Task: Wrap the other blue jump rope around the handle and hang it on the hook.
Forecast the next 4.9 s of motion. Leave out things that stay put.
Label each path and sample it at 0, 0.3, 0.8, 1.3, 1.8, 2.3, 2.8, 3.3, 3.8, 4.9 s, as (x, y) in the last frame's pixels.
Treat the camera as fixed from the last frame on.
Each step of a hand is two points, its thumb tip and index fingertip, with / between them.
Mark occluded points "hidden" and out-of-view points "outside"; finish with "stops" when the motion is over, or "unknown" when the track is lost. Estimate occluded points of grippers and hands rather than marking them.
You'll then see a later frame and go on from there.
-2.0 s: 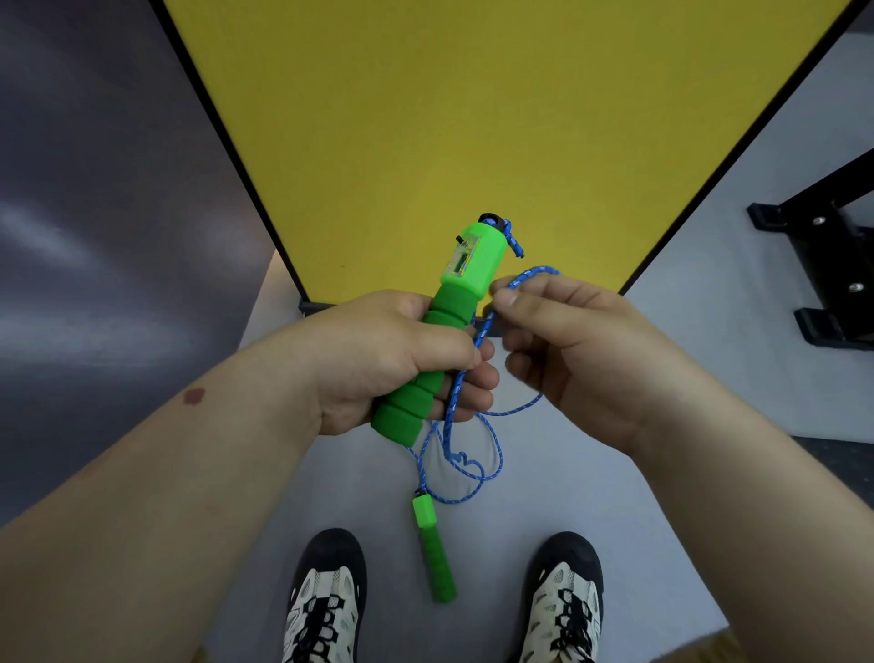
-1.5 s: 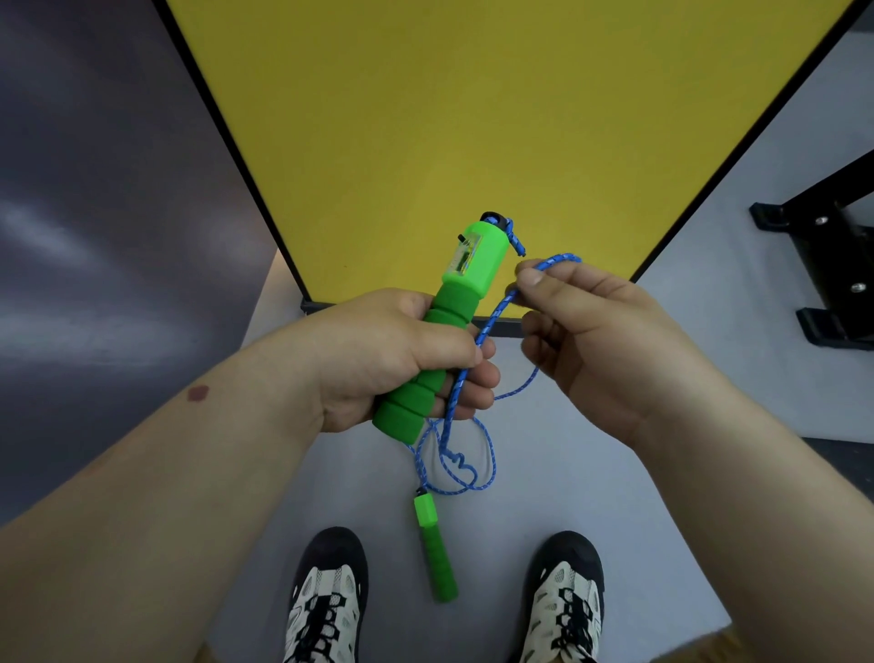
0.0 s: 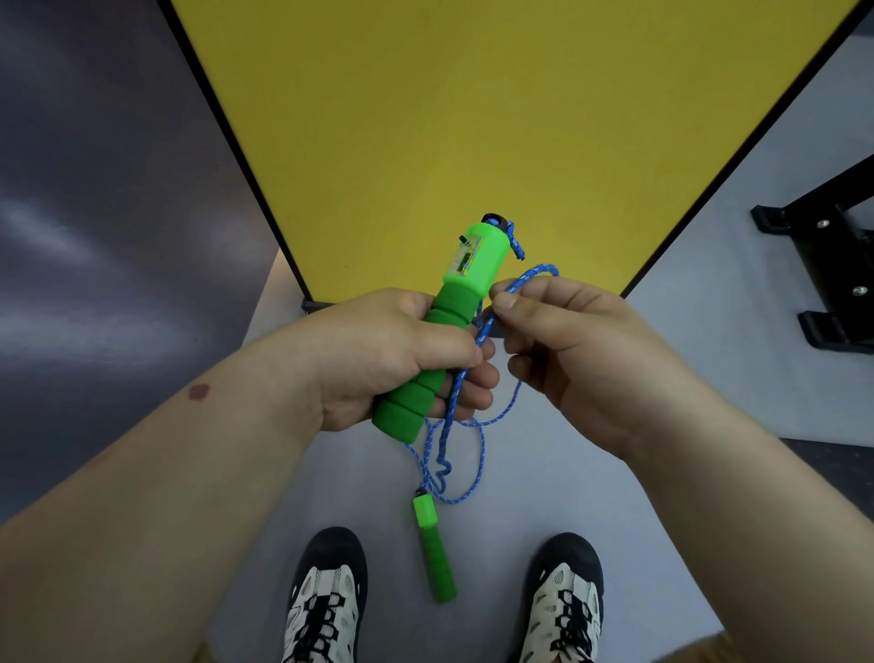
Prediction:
right hand: (495, 303)/(494, 308) (538, 267)/(535, 273) (510, 292)/(510, 287) (487, 310)/(493, 308) (487, 312)/(489, 309) (517, 280)/(515, 276) (532, 272)/(530, 268) (494, 306)/(502, 296) (492, 297)/(495, 305) (528, 271)/(526, 271)

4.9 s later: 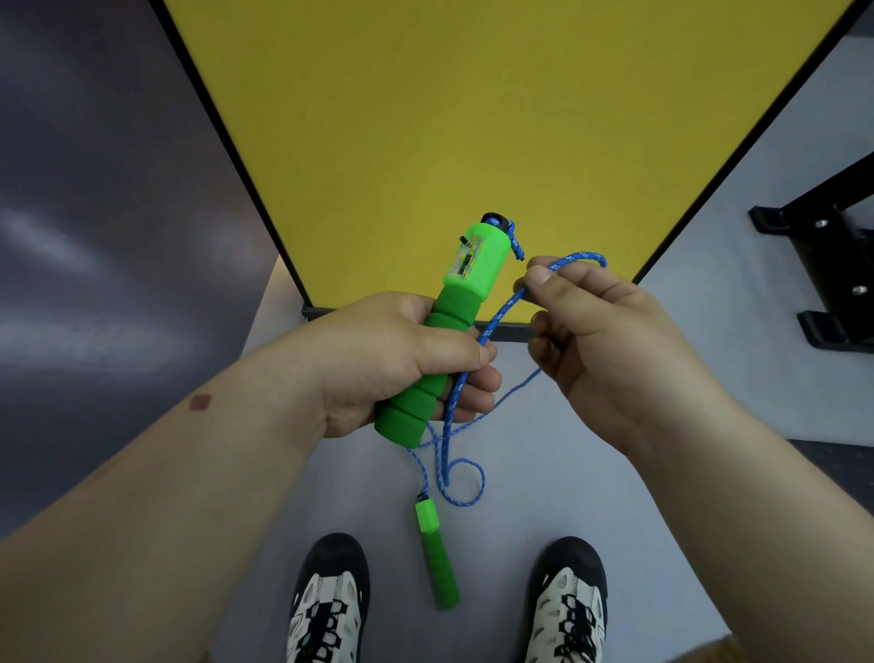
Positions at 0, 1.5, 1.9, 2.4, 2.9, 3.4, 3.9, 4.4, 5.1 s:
right hand: (526, 276)/(523, 276) (489, 312)/(493, 305) (501, 297)/(506, 295) (524, 281)/(525, 275) (511, 290)/(511, 284) (488, 311)/(494, 299) (483, 324)/(484, 314) (496, 308)/(496, 298) (485, 316)/(490, 313)

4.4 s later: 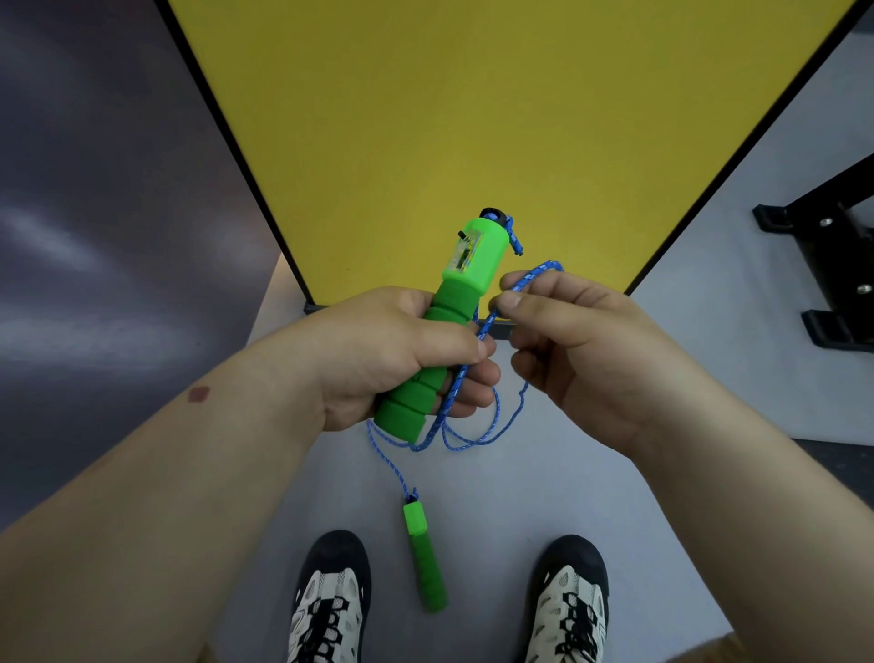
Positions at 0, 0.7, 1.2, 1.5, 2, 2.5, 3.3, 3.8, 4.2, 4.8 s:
right hand: (497, 305)/(498, 294) (487, 312)/(492, 309) (495, 305)/(498, 301) (505, 296)/(508, 283) (492, 309)/(495, 303) (491, 313)/(489, 311) (506, 296)/(506, 285) (490, 311)/(493, 304) (507, 290)/(507, 287) (502, 297)/(501, 293)

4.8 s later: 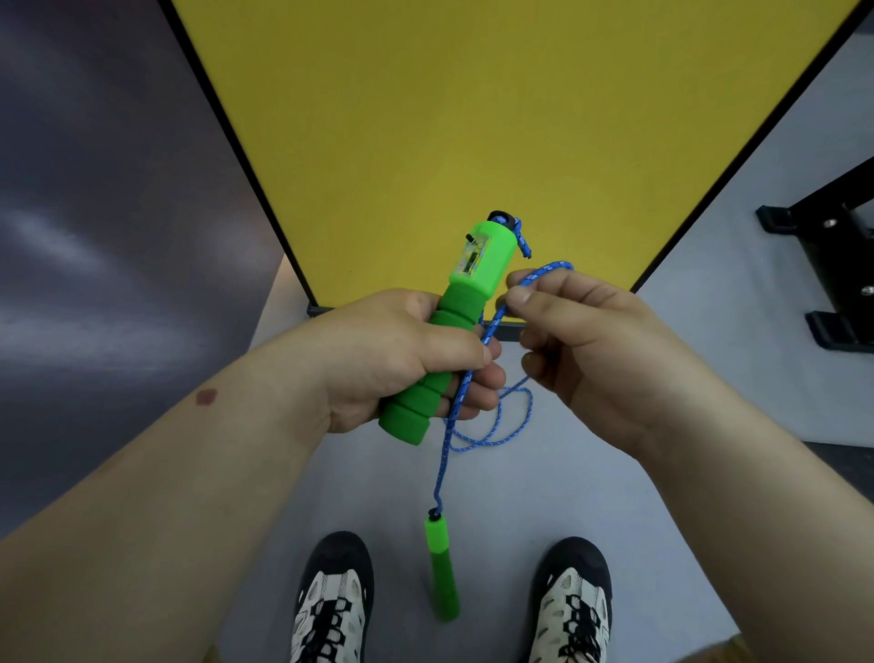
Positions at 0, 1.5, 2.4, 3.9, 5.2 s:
right hand: (505, 299)/(504, 295) (506, 293)/(511, 282) (505, 297)/(508, 296) (520, 282)/(522, 272) (532, 273)/(536, 268)

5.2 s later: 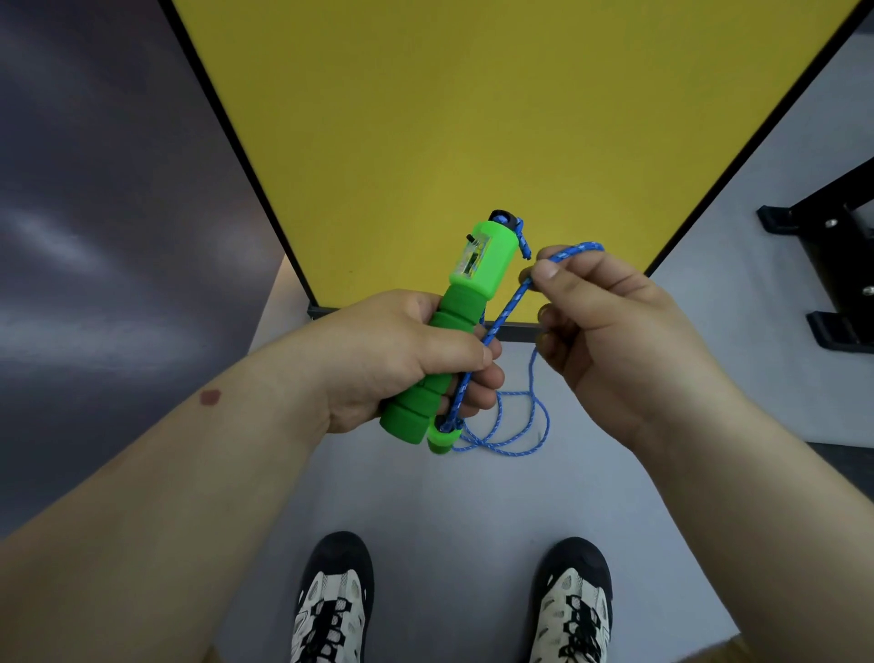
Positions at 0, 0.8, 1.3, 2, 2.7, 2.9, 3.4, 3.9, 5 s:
blue jump rope with green handles: (456, 321) (456, 321) (447, 315) (462, 340) (458, 316) (454, 347) (484, 343) (463, 331) (432, 337)
left hand: (492, 358)/(494, 356) (494, 358)/(498, 354) (483, 348)/(494, 338) (465, 374)/(487, 341) (433, 361)/(446, 305) (404, 364)/(454, 293) (435, 360)/(490, 243) (405, 350)/(427, 304) (371, 351)/(392, 322)
right hand: (531, 272)/(535, 268) (498, 310)/(502, 309) (501, 292)/(509, 294) (565, 235)/(576, 249) (547, 271)/(556, 297) (526, 253)/(533, 233) (502, 277)/(492, 300) (515, 291)/(489, 300) (474, 350)/(505, 351)

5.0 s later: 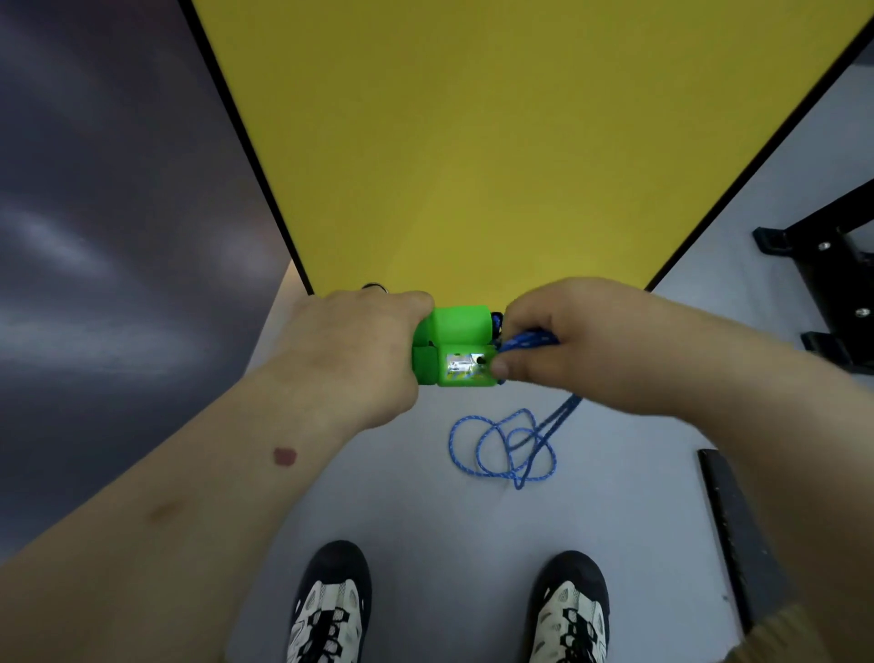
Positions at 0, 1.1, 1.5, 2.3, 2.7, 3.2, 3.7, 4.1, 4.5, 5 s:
blue jump rope with green handles: (444, 349) (453, 320) (459, 333) (467, 309) (452, 306) (464, 331) (485, 332) (466, 297) (457, 297) (469, 322)
left hand: (383, 361)/(405, 333) (395, 343)/(408, 309) (394, 345)/(417, 318) (396, 336)/(412, 306) (385, 334)/(402, 301) (394, 340)/(419, 316) (401, 340)/(432, 312) (383, 328)/(405, 293) (385, 326)/(403, 288) (388, 330)/(418, 305)
right hand: (486, 363)/(515, 364) (502, 362)/(505, 394) (517, 314)/(501, 306) (504, 320)/(503, 343) (481, 362)/(477, 401) (490, 255)/(484, 292) (486, 263)/(512, 292) (489, 335)/(485, 370) (465, 352)/(473, 396) (486, 246)/(493, 295)

